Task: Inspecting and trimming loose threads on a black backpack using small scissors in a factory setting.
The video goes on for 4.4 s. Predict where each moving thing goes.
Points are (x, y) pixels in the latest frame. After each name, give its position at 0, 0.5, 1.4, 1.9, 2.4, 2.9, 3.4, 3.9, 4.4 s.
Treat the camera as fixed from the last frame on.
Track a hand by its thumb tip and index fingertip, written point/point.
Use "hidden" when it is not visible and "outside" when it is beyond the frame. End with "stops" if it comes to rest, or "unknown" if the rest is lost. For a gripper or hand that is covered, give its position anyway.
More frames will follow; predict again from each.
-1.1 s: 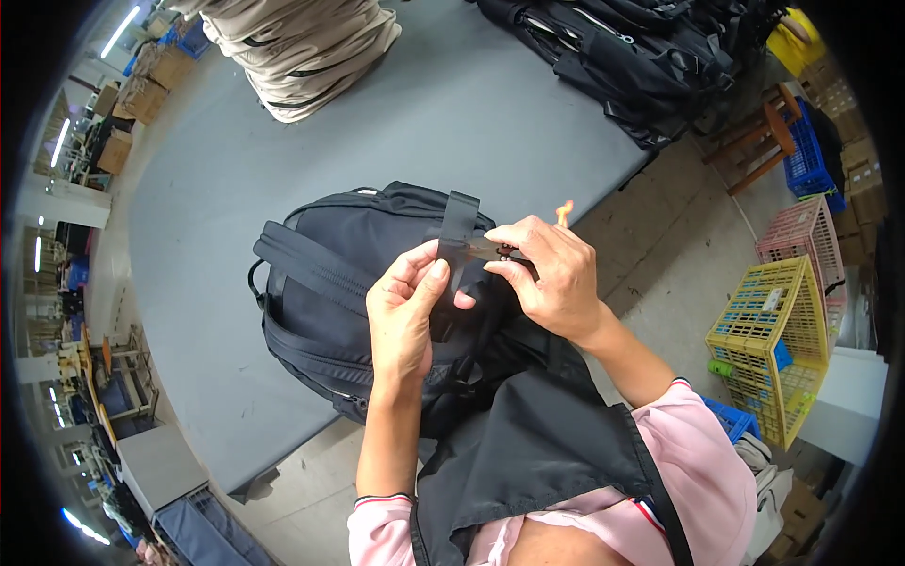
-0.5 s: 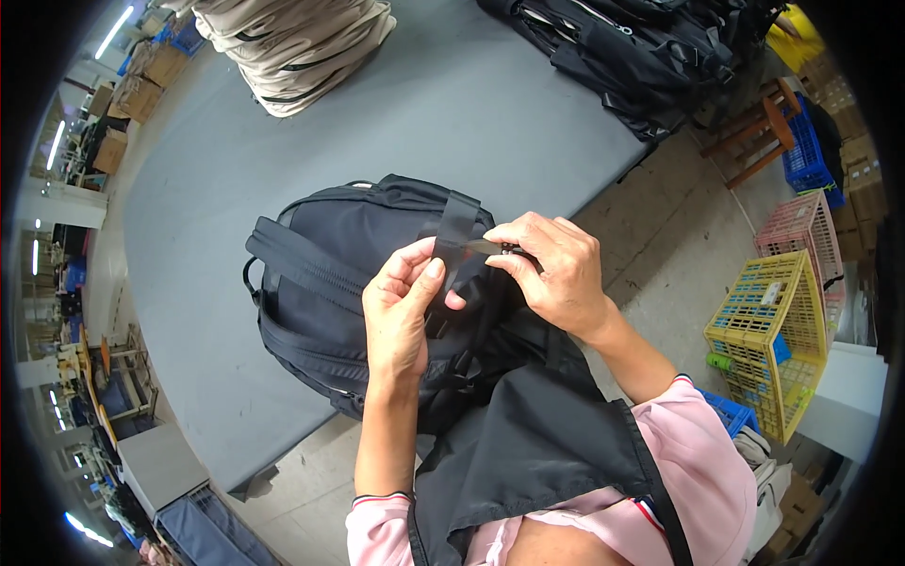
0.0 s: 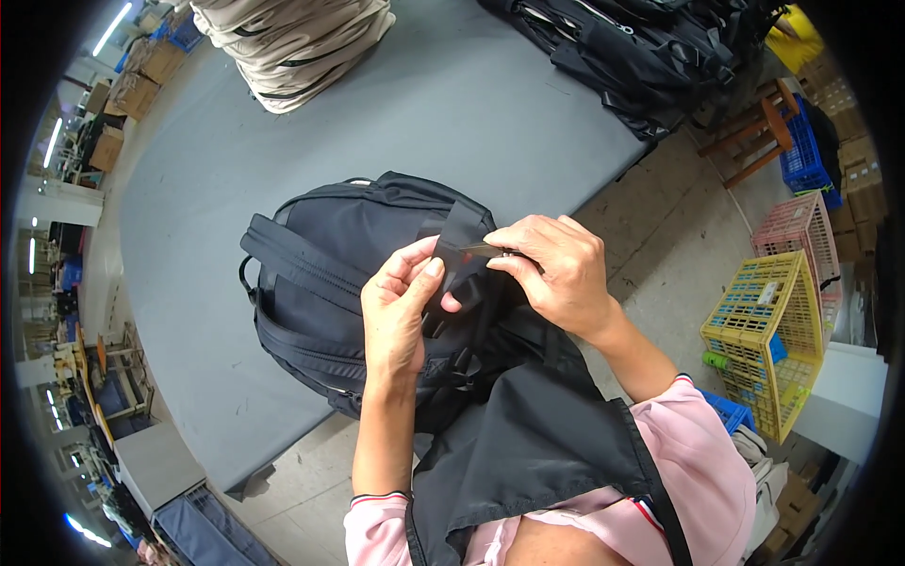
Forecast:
black backpack: (379, 294) (338, 317) (368, 301) (391, 293) (386, 297) (360, 314) (344, 333) (371, 311) (383, 299)
small thread scissors with orange tie: (498, 252) (458, 271) (502, 258) (531, 257) (516, 262) (580, 219) (376, 255) (252, 144) (246, 154)
left hand: (438, 260)/(441, 239) (434, 263)/(443, 237) (468, 261)/(465, 244) (463, 253)/(457, 252) (456, 257)/(460, 258) (374, 346)/(368, 316) (290, 341)/(251, 340) (207, 321)/(203, 321) (221, 313)/(217, 307)
right hand: (498, 261)/(500, 242) (468, 275)/(454, 266) (497, 249)/(499, 244) (516, 267)/(532, 243) (509, 268)/(521, 249) (549, 208)/(560, 204) (335, 277)/(325, 238) (239, 185)/(248, 170) (241, 189)/(245, 174)

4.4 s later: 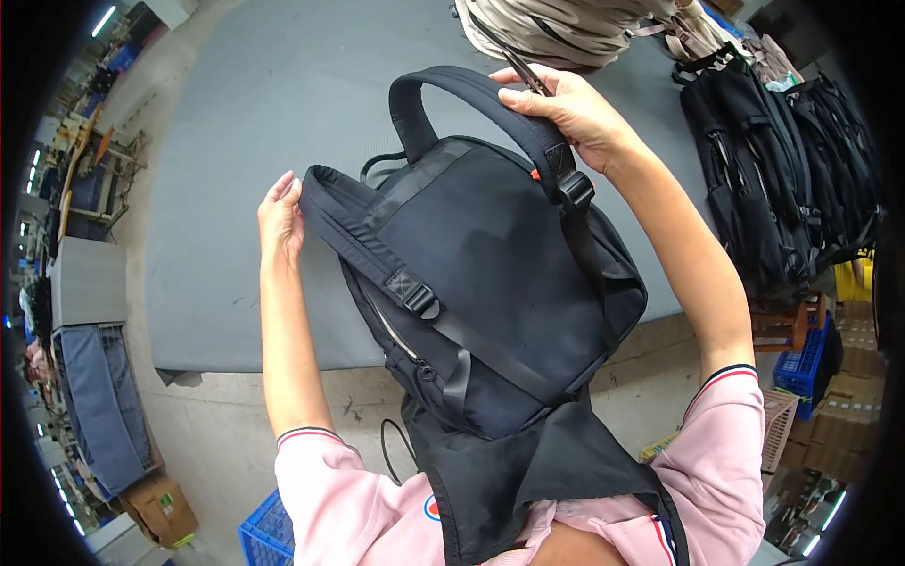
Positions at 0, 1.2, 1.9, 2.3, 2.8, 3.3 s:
black backpack: (488, 283) (448, 67) (767, 147) (744, 158) stops
small thread scissors with orange tie: (526, 74) (720, 162) (754, 420) (776, 373) (789, 247) (739, 256)
left hand: (296, 182)/(290, 172) (319, 206)/(331, 150) (814, 104)/(795, 103) (728, 182)/(698, 150) (587, 172)/(567, 154) (404, 329)/(401, 303)
right hand: (501, 98)/(493, 84) (709, 164)/(717, 141) (762, 406)/(755, 397) (789, 368)/(785, 350) (805, 239)/(814, 228) (722, 247)/(714, 231)

